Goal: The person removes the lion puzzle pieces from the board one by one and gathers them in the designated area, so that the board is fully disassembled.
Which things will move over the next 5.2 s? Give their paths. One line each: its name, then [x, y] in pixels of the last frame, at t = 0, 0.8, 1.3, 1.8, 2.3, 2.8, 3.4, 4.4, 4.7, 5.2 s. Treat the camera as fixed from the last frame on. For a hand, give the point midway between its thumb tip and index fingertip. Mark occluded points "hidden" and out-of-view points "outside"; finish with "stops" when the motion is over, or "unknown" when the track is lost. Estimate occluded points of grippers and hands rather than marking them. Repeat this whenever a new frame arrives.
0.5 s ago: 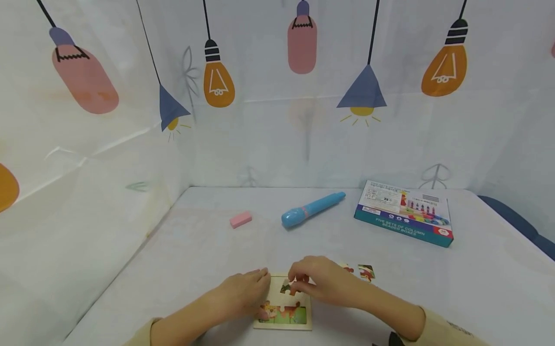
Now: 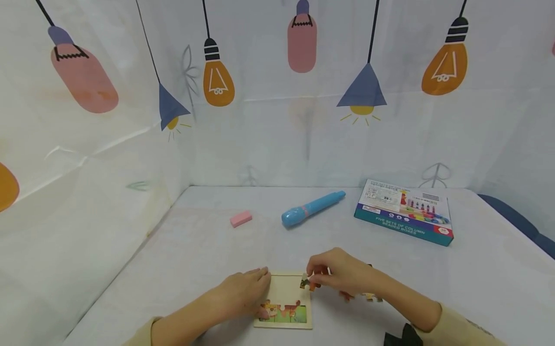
dark green and orange puzzle piece: [309, 284] [320, 286] [324, 288] [324, 289] [324, 289] [324, 290] [323, 287] hidden hidden hidden
right hand: [311, 284] [321, 286] [324, 287] [325, 287] [325, 285] [323, 285] [305, 289] [300, 321] stops

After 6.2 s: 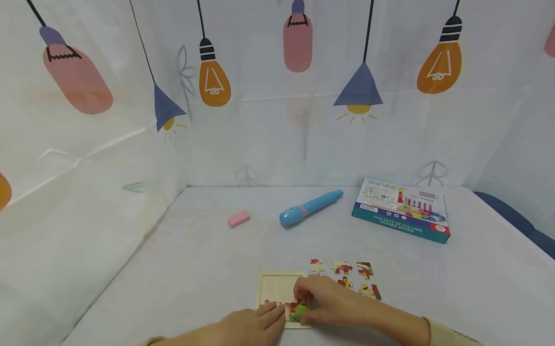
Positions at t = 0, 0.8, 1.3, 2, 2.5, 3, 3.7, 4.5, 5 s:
light green and red corner puzzle piece: [297, 312] [298, 313] [297, 313] [303, 301] [308, 294] [323, 285] [352, 292] [379, 322] [379, 318]
right hand: [299, 317] [299, 316] [298, 313] [303, 300] [308, 293] [323, 280] [353, 288] [377, 310] [378, 310]

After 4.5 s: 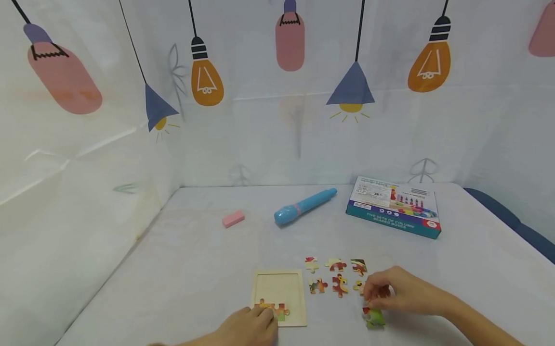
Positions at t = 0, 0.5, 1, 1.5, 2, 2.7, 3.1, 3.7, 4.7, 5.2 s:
left hand: [272, 343] [273, 339] [272, 337] [276, 340] [272, 335] [260, 332] [260, 329] stops
right hand: [371, 306] [373, 306] [373, 304] [373, 301] [366, 286] [330, 277] [306, 282] [280, 301] [274, 322] [275, 321]

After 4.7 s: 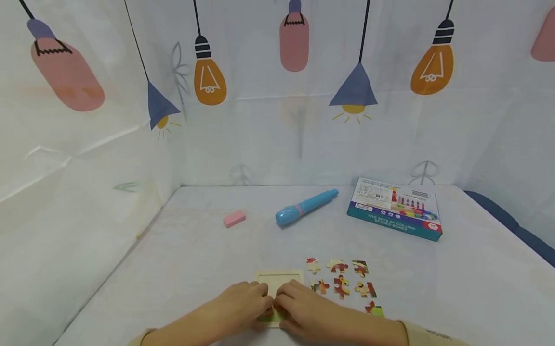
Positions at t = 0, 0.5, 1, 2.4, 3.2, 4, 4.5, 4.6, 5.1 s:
orange and green edge puzzle piece: [277, 315] [279, 313] [279, 312] [281, 314] [293, 317] [326, 313] [343, 310] [347, 311] [351, 310]
right hand: [276, 323] [277, 322] [276, 320] [283, 315] [295, 321] [328, 315] [344, 311] [347, 311] [350, 309]

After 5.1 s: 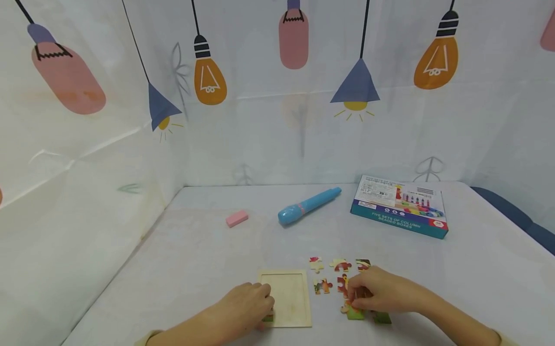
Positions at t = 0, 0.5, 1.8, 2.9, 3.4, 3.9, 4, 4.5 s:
right hand: [353, 309] [353, 307] [328, 297] [288, 306] [278, 322] [269, 316] [267, 315] [264, 316]

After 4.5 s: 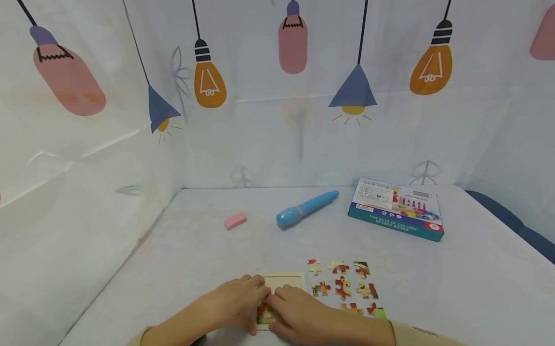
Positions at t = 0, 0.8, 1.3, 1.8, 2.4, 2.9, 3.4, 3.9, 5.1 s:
orange and green corner puzzle piece: [265, 313] [268, 310] [268, 312] [269, 314] [272, 320] [279, 307] [298, 299] [316, 303] hidden
right hand: [263, 318] [267, 318] [269, 312] [273, 318] [272, 325] [279, 311] [297, 301] [314, 302] unknown

